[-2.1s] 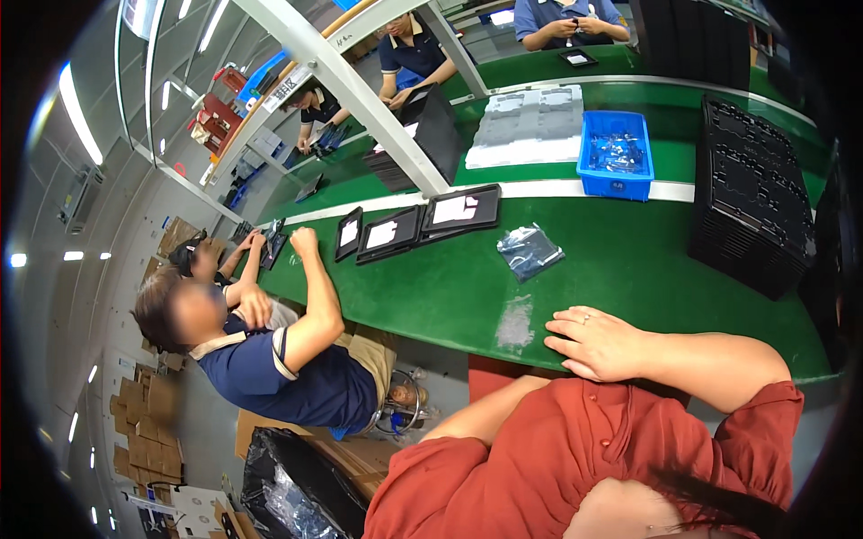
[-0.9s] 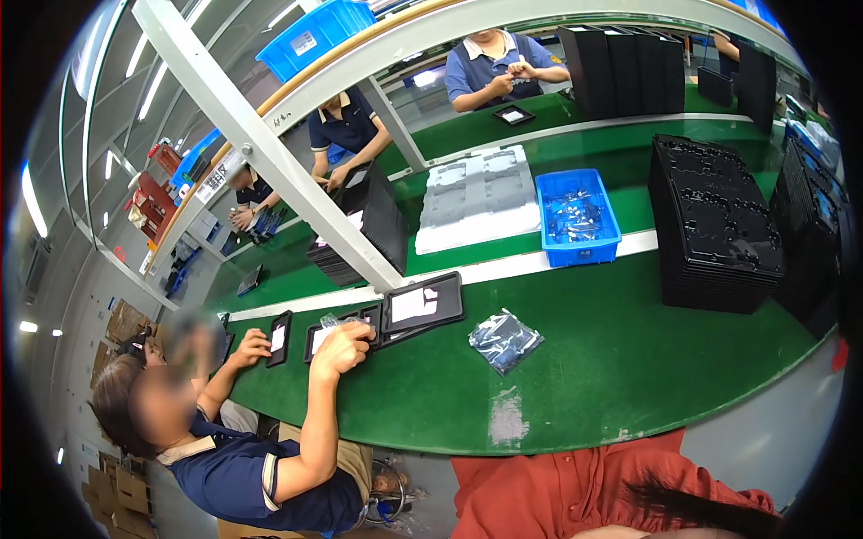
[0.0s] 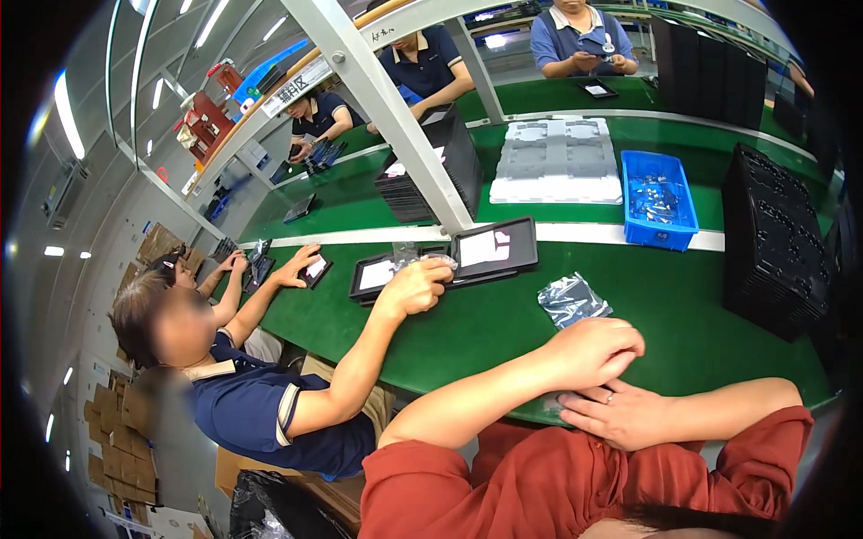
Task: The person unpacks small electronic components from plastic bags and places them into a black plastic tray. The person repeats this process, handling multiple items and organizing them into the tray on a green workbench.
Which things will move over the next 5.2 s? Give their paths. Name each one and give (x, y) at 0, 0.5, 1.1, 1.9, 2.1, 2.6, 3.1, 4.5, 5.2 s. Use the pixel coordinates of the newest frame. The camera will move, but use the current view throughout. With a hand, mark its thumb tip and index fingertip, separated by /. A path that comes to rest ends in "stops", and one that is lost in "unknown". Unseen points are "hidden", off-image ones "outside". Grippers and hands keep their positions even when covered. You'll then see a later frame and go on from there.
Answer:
blue L-shaped circuit board: hidden hidden (552, 163) (552, 163) (552, 163) (552, 163) (552, 163) (552, 163) (552, 192)
left hand: (630, 356)/(636, 350) (615, 331)/(622, 326) (581, 336)/(573, 275) (583, 317)/(573, 267) (578, 300)/(563, 264) (582, 301)/(569, 263) (584, 274)/(567, 247) (551, 194)/(541, 168) (549, 218)/(552, 177)
right hand: (597, 433)/(568, 413) (591, 439)/(558, 419) (581, 436)/(557, 412) (579, 437)/(554, 415) (579, 445)/(554, 422) (589, 443)/(558, 417) (597, 447)/(559, 423) (589, 451)/(569, 432) (575, 454)/(561, 431)

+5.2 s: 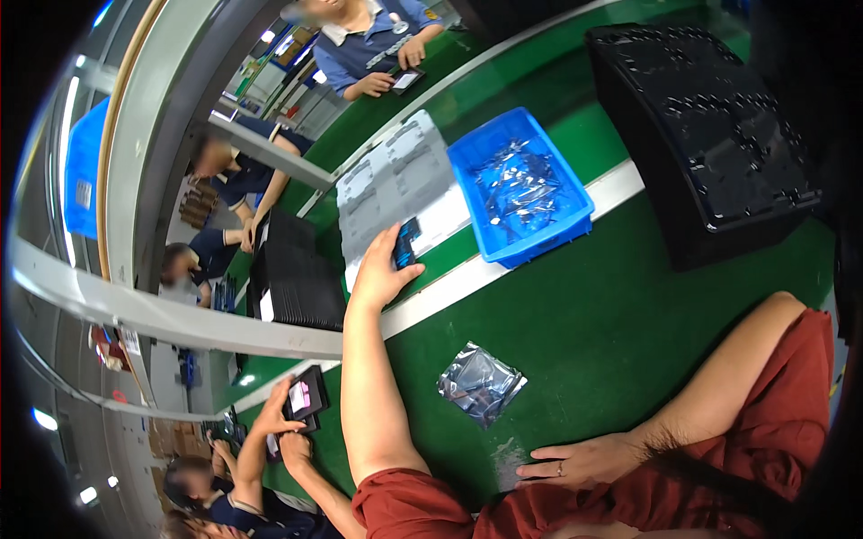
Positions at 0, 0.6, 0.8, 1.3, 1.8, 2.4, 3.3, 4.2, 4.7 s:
blue L-shaped circuit board: (403, 247) (597, 352) (616, 332) (596, 341) stops
left hand: (420, 271)/(396, 224) (603, 383)/(592, 296) (626, 363)/(603, 282) (473, 354)/(446, 316) (480, 330)/(461, 302) (448, 310)/(457, 298) (454, 319)/(451, 307) stops
right hand: (579, 492)/(555, 477) (564, 496)/(542, 489) (559, 496)/(551, 487) (566, 494)/(553, 487) (595, 477)/(546, 479) (604, 462)/(552, 473) (599, 474)/(571, 462) (589, 485)/(571, 458) (588, 477)/(577, 459)

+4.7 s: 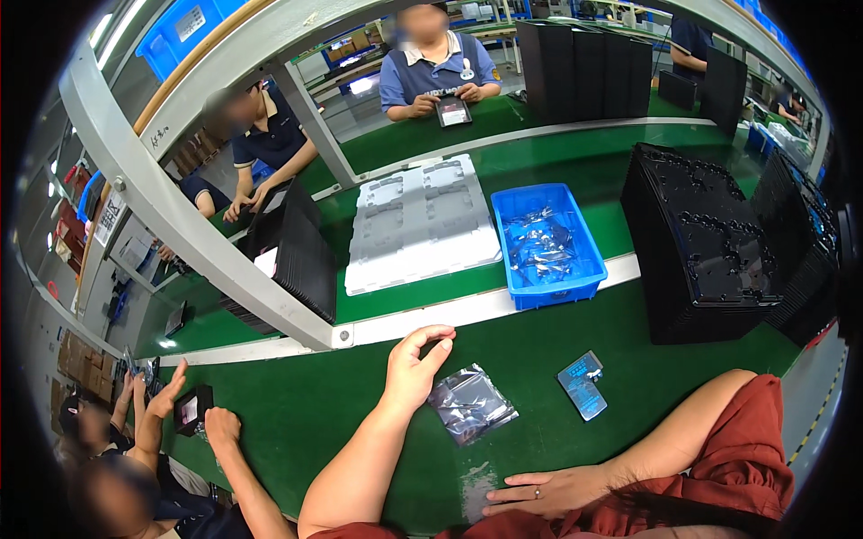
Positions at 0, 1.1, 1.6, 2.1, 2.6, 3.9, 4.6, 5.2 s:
right hand: (536, 521)/(526, 504) (533, 520)/(522, 504) (527, 523)/(504, 503) (530, 523)/(513, 505) (524, 522)/(508, 507) (542, 531)/(494, 510) stops

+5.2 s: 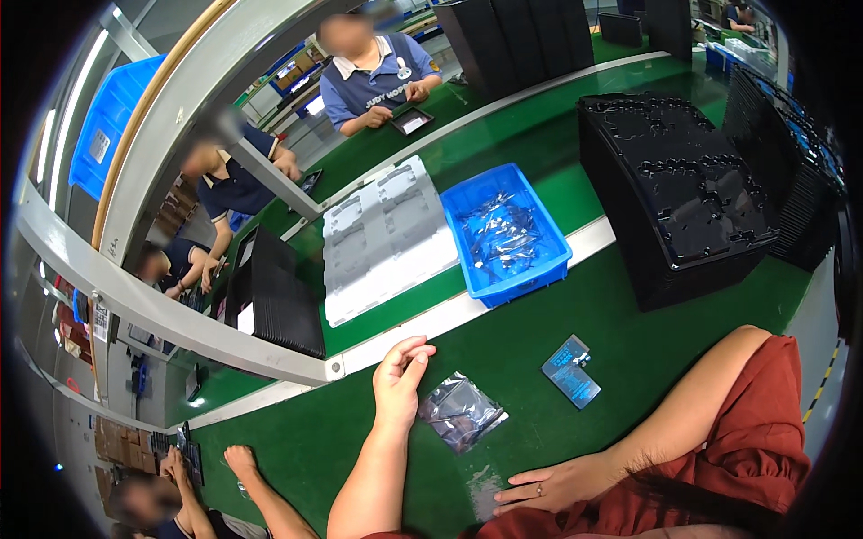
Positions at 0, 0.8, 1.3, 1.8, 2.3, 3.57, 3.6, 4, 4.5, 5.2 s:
right hand: (550, 507)/(518, 500) (550, 521)/(544, 502) (549, 516)/(531, 501) (546, 522)/(528, 507) (548, 516)/(526, 504) (547, 512)/(514, 507) (547, 513)/(512, 507) (552, 513)/(518, 506) (549, 508)/(532, 502) (546, 511)/(527, 504)

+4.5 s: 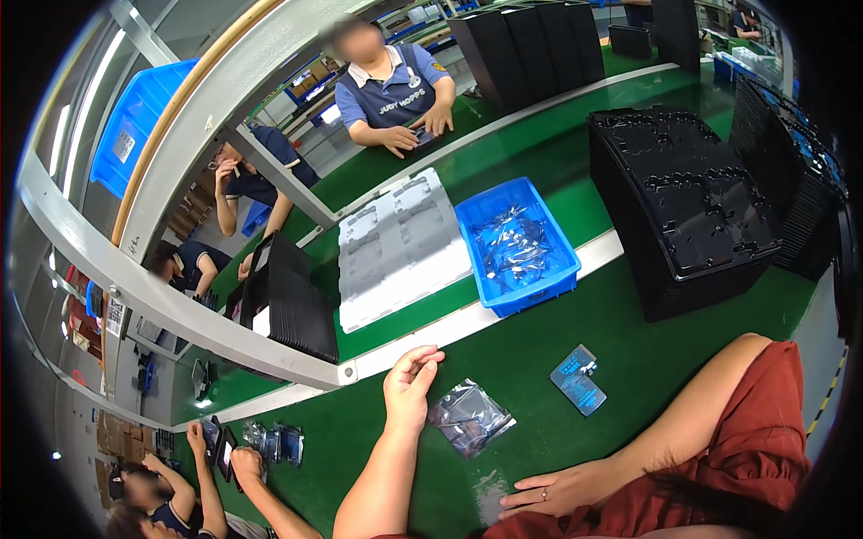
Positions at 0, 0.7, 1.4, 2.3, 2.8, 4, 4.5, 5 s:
left hand: (434, 364)/(433, 348) (426, 362)/(429, 349) (426, 359)/(428, 347) (433, 363)/(431, 347) (442, 367)/(440, 354) (380, 368)/(374, 355) (362, 385)/(357, 374) (356, 386)/(356, 376)
right hand: (554, 515)/(537, 509) (551, 517)/(531, 510) (546, 519)/(532, 507) (559, 512)/(543, 508) (561, 517)/(539, 515) (569, 513)/(508, 516) (568, 513)/(516, 514) (568, 513)/(515, 512)

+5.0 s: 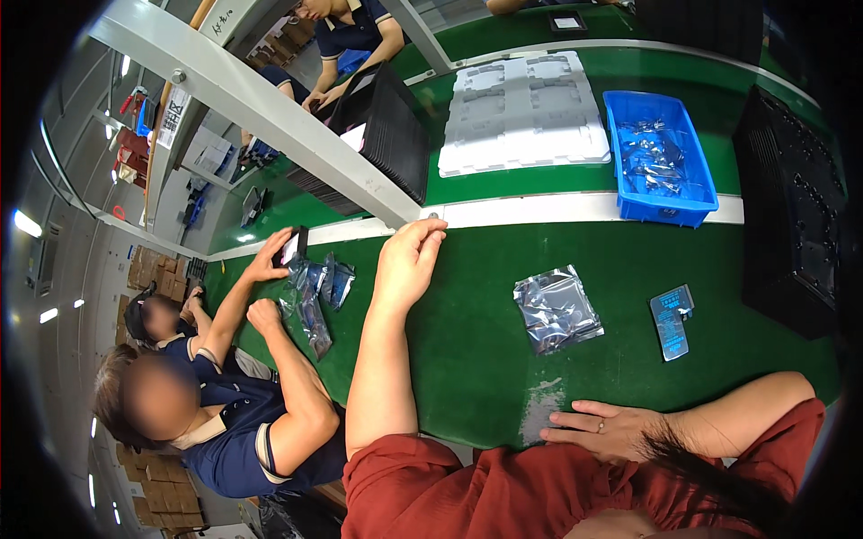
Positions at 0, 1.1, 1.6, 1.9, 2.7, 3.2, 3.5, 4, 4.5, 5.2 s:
anti-static bag with component: (314, 327) (387, 329) (442, 369) (437, 358) (444, 411) (620, 456) (609, 401) (595, 426) (589, 445) (590, 459)
anti-static bag with component: (337, 282) (446, 308) (479, 309) stops
anti-static bag with component: (306, 279) (399, 279) (431, 268) stops
left hand: (438, 236)/(440, 226) (452, 309)/(417, 279) (463, 333)/(416, 286) (442, 328)/(395, 283) (393, 345)/(350, 308) (596, 334)/(593, 249) (589, 336)/(591, 323) (608, 379)/(597, 376) (610, 398)/(600, 397) (618, 384)/(608, 388)
right hand: (588, 458)/(546, 435) (593, 457)/(551, 438) (580, 455)/(537, 443) (583, 457)/(539, 443) (588, 463)/(550, 444) (617, 375)/(615, 366) (596, 379)/(606, 389) (608, 395)/(621, 385) (615, 415)/(627, 405) (629, 441)/(659, 437)

